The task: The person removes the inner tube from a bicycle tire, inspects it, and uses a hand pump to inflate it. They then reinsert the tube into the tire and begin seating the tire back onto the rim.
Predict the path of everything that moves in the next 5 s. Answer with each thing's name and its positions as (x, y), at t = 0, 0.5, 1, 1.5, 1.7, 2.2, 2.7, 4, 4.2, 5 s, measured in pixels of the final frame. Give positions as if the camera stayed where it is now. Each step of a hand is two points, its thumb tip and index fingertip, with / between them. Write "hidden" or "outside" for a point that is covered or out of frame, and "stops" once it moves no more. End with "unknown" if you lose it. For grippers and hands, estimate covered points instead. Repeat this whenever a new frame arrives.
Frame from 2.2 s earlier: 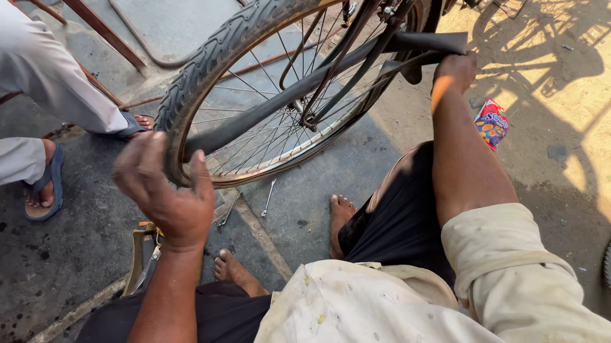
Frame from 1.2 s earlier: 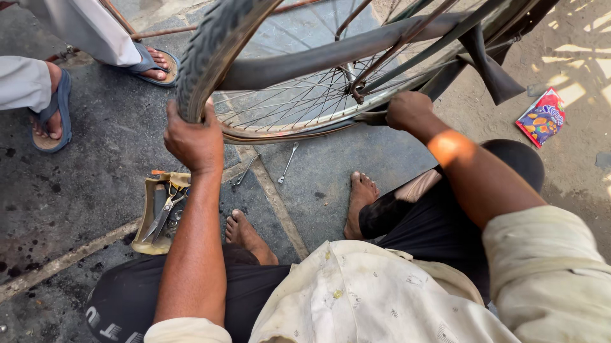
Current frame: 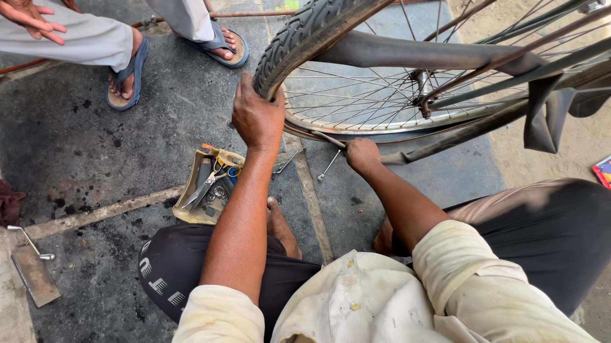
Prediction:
black rubber inner tube: (420, 55) (409, 50) (417, 59) (506, 21) (519, 52) (342, 202) (344, 202) (512, 18) (517, 19) (390, 23)
bicycle front wheel with tire: (415, 76) (410, 75) (410, 74) (432, 72) (428, 78) (423, 115) (423, 119) (413, 78) stops
left hand: (279, 87)/(249, 73) (277, 89)/(250, 61) (277, 106)/(247, 75) (341, 88)/(320, 29) (286, 88)/(307, 90) (312, 164)/(317, 172) (317, 162)/(312, 172) (274, 67)/(288, 73) (272, 69)/(286, 75) (269, 50)/(277, 58)
right hand: (338, 154)/(345, 147) (381, 142)/(375, 127) (265, 152)/(275, 112) (288, 132)/(286, 116) (290, 178)/(290, 137) (328, 220)/(320, 187) (338, 222)/(324, 189) (342, 146)/(357, 121) (314, 147)/(323, 121) (379, 172)/(384, 164)

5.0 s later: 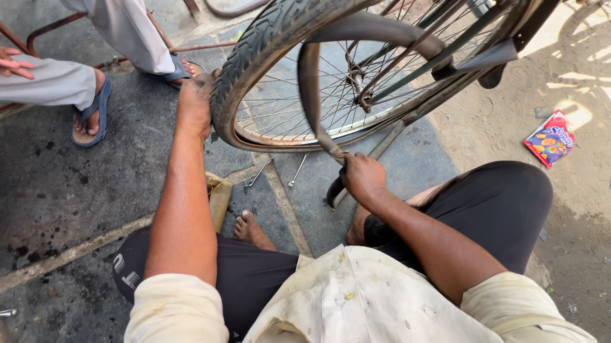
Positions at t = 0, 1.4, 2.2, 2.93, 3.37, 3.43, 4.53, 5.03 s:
black rubber inner tube: (329, 33) (361, 32) (345, 37) (334, 35) (333, 51) (337, 46) (333, 100) (334, 152)
left hand: (219, 62)/(229, 70) (198, 158)/(180, 146) (181, 179)/(175, 161) (236, 119)/(196, 92) (238, 82)/(204, 70) (242, 76)/(207, 65) (308, 196)/(294, 189) (313, 210)/(307, 199)
right hand: (344, 168)/(348, 160) (532, 37)/(529, 37) (541, 26)/(552, 13) (472, 45)/(481, 36) (434, 42)/(437, 43) (434, 40)/(437, 42) unknown

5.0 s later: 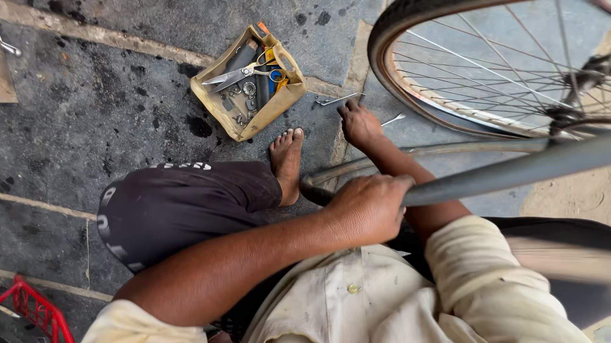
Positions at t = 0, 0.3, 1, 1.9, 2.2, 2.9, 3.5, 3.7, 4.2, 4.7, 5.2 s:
black rubber inner tube: (487, 178) (461, 173) (455, 176) (529, 73) (591, 84) (602, 87) outside outside (605, 82) (608, 85) outside
small steel spanner: (339, 99) (343, 116) (361, 114) stops
left hand: (402, 210)/(404, 193) (385, 199)/(388, 184) (382, 202)/(383, 184) (410, 102)/(399, 108) (441, 118)/(422, 135) (447, 134)/(418, 142) (456, 141)/(424, 144) (453, 132)/(423, 138) (450, 110)/(423, 126) (456, 125)/(427, 134) (462, 127)/(431, 136)
right hand: (343, 120)/(338, 109) (350, 112)/(350, 106) (314, 110)/(312, 106) (421, 120)/(421, 113) (446, 141)/(447, 138) (436, 145)/(438, 141) (437, 140)/(433, 152) (443, 138)/(436, 144) (453, 137)/(447, 131) (437, 143)/(441, 132) (451, 134)/(457, 123)

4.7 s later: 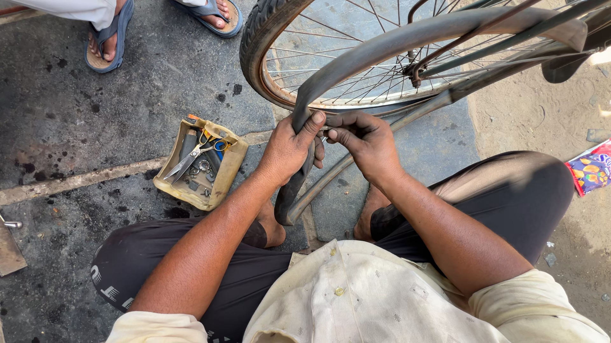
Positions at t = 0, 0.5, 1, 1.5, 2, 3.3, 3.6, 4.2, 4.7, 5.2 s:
black rubber inner tube: (396, 41) (401, 39) (400, 38) (404, 35) (396, 26) (392, 29) (402, 34) (402, 50) (371, 62) (388, 82)
left hand: (320, 115)/(323, 130) (325, 114)/(326, 130) (325, 113)/(328, 132) (317, 119)/(314, 138) (283, 112)/(252, 82) (293, 119)/(293, 90) (324, 142)/(328, 135) (342, 175)/(350, 162) (329, 158)/(325, 157) (391, 178)/(387, 169)
right hand: (333, 133)/(332, 124) (330, 122)/(333, 112) (334, 120)/(334, 104) (321, 130)/(327, 132) (533, 52)/(569, 32) unknown

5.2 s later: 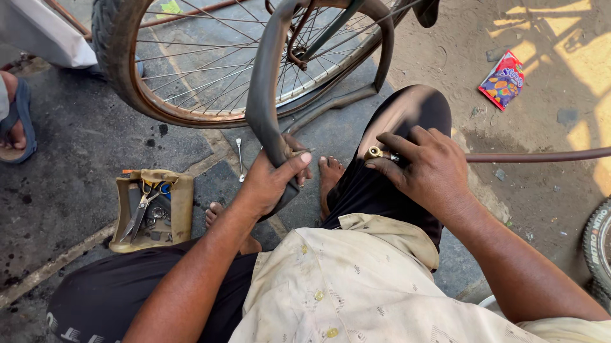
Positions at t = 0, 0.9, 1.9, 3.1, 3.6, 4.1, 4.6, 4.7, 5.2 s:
black rubber inner tube: (265, 76) (314, 64) (309, 58) (293, 59) (270, 46) (269, 59) (260, 58) (262, 57) (251, 64)
reddish air hose with brass nozzle: (511, 157) (516, 112) (499, 139) (483, 143) (473, 182) (393, 68) stops
left hand: (305, 158)/(302, 152) (333, 134)/(336, 129) (323, 132)/(318, 137) (309, 128)/(303, 130) (254, 125)/(256, 134) (245, 134)/(244, 127) (234, 130)/(235, 131) (238, 135)/(241, 129) (228, 134)/(230, 131)
right hand: (377, 167)/(388, 139) (371, 93)/(355, 126) (331, 111)/(332, 133) (317, 110)/(317, 133) (290, 142)/(286, 116) (265, 147)/(260, 138) (258, 124)/(257, 124) (256, 123)/(249, 129) (256, 132)/(251, 136)

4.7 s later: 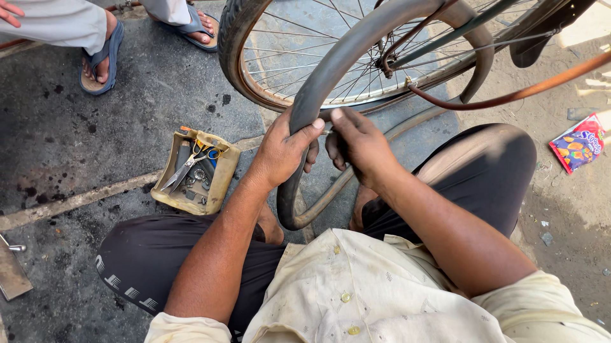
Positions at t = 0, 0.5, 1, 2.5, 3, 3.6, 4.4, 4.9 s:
black rubber inner tube: (342, 55) (329, 60) (320, 61) (325, 101) stops
metal scissors: (189, 164) (189, 164) (189, 164) (189, 164) (189, 164) (187, 166) (224, 182) (224, 182)
left hand: (321, 123)/(321, 118) (310, 119)/(310, 117) (293, 114)/(292, 114) (162, 167)/(161, 170) (174, 206)/(165, 205) (191, 176)/(183, 169) (225, 202)/(226, 201) (214, 174)/(203, 164)
right hand: (336, 116)/(325, 121) (333, 125)/(325, 127) (342, 116)/(341, 121) (296, 159)/(300, 160) (251, 118)/(252, 115) (237, 149)/(239, 149) (242, 175)/(225, 170) (243, 173)/(225, 170)

